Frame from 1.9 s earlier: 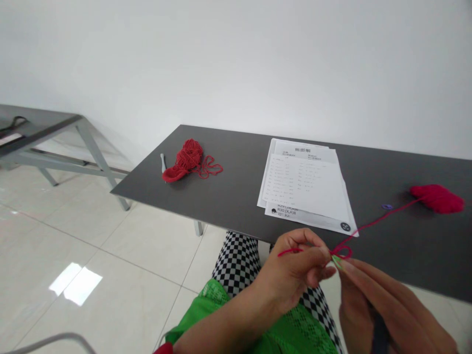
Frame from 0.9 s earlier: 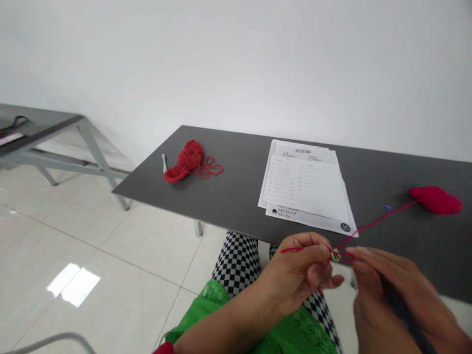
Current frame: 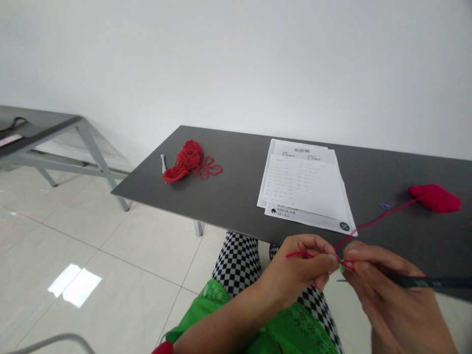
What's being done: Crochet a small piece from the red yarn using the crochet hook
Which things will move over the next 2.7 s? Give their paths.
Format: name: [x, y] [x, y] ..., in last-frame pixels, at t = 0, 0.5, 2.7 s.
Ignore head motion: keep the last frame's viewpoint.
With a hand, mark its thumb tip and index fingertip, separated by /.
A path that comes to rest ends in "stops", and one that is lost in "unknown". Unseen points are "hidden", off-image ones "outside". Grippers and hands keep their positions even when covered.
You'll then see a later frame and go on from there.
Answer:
dark blue crochet hook: [409, 281] [405, 289] [390, 282]
small red yarn crochet piece: [345, 264] [348, 266] [334, 252]
green stitch marker: [341, 267] [337, 264] [329, 256]
left hand: [351, 262]/[334, 262] [344, 256]/[331, 259] [329, 250]/[323, 253]
right hand: [352, 258]/[350, 263] [339, 255]/[342, 242] [351, 268]/[348, 246]

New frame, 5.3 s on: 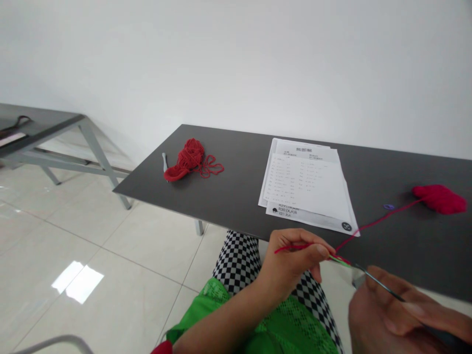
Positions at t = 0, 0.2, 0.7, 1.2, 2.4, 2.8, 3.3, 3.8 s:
dark blue crochet hook: [409, 306] [407, 307] [386, 271] [364, 218] hidden [360, 146] [353, 146] [357, 146]
small red yarn crochet piece: [336, 257] [345, 267] [345, 251] [336, 205] [326, 145] [325, 146] [326, 146] [324, 150]
green stitch marker: [340, 262] [350, 271] [353, 266] [339, 213] hidden [334, 148] [330, 146] [327, 149]
left hand: [334, 247]/[331, 252] [343, 254]/[337, 264] [355, 260]/[339, 262] [342, 200]/[329, 214] [321, 140]/[317, 143] [320, 140]/[319, 143] [325, 145]/[322, 144] [319, 144]/[317, 145]
right hand: outside/[389, 306] [463, 338]/[398, 322] [402, 278]/[371, 270] [339, 213]/[343, 200] unknown

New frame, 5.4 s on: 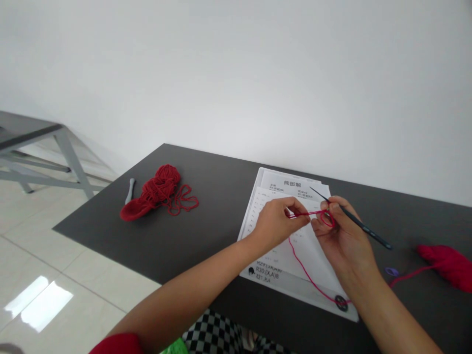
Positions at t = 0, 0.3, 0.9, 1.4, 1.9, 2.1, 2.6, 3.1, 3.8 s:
dark blue crochet hook: hidden hidden hidden [374, 210] [366, 218] [363, 220] [375, 221] [369, 229] [361, 228]
small red yarn crochet piece: [327, 217] [327, 219] [345, 218] [364, 216] [344, 220] [339, 225] [346, 222] [330, 223] [325, 221]
left hand: [309, 220]/[306, 219] [312, 225]/[306, 223] [307, 218]/[311, 206] [319, 207]/[305, 233] [318, 200]/[318, 182] [326, 206]/[314, 178] [314, 230]/[318, 192] [333, 220]/[314, 180] [334, 231]/[313, 172]

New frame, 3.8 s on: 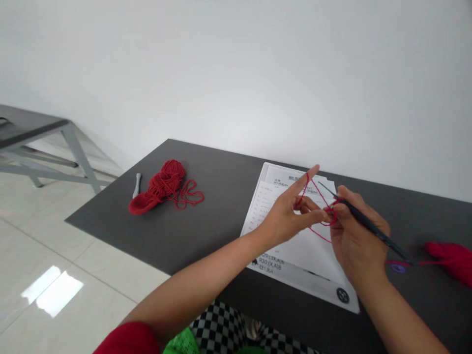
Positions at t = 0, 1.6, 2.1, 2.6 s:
dark blue crochet hook: [365, 221] [384, 227] [382, 230] [383, 225]
small red yarn crochet piece: [330, 214] [318, 223] [318, 217] [315, 215]
green stitch marker: hidden [328, 228] [327, 217] [324, 218]
left hand: [338, 223]/[318, 166] [319, 223]/[324, 165] [319, 224]/[321, 163] [317, 215]/[317, 161]
right hand: [331, 204]/[339, 192] [343, 228]/[345, 223] [342, 225]/[339, 219] [351, 218]/[343, 212]

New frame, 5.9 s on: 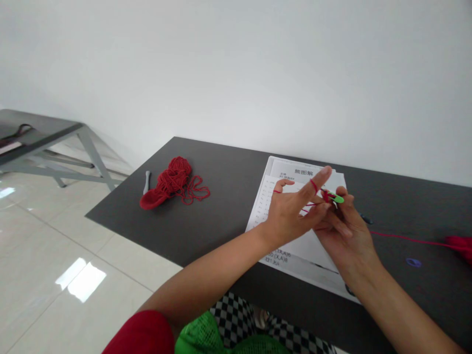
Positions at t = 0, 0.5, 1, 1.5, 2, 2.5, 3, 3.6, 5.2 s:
dark blue crochet hook: hidden [379, 208] [367, 207] [366, 210] [370, 206] [371, 210] [371, 214] [366, 212] [375, 211]
small red yarn crochet piece: [327, 197] [321, 199] [321, 201] [324, 201] [328, 202] [324, 204] [320, 207] [322, 204] [323, 199]
green stitch marker: [339, 199] [332, 205] [327, 205] [332, 205] [337, 205] [331, 208] [326, 210] [331, 206] [331, 203]
left hand: [329, 209]/[325, 167] [307, 193]/[310, 152] [327, 208]/[314, 149] [340, 215]/[304, 154] [327, 205]/[314, 157] [305, 178]/[312, 167] [336, 195]/[307, 154] [336, 207]/[297, 149] [328, 200]/[293, 143]

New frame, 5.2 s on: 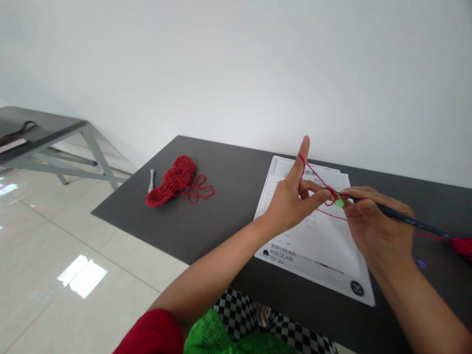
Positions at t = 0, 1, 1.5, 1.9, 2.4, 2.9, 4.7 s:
dark blue crochet hook: [385, 210] [393, 213] [400, 213] [400, 211] [399, 221] hidden [396, 213]
left hand: [336, 199]/[301, 142] [322, 191]/[296, 141] [320, 189]/[292, 143] [321, 190]/[296, 142] [333, 181]/[301, 146] [327, 192]/[308, 147] [329, 199]/[313, 149]
right hand: [353, 200]/[354, 196] [360, 200]/[356, 197] [368, 202]/[365, 201] [368, 200]/[367, 200] [354, 210]/[356, 209] unknown

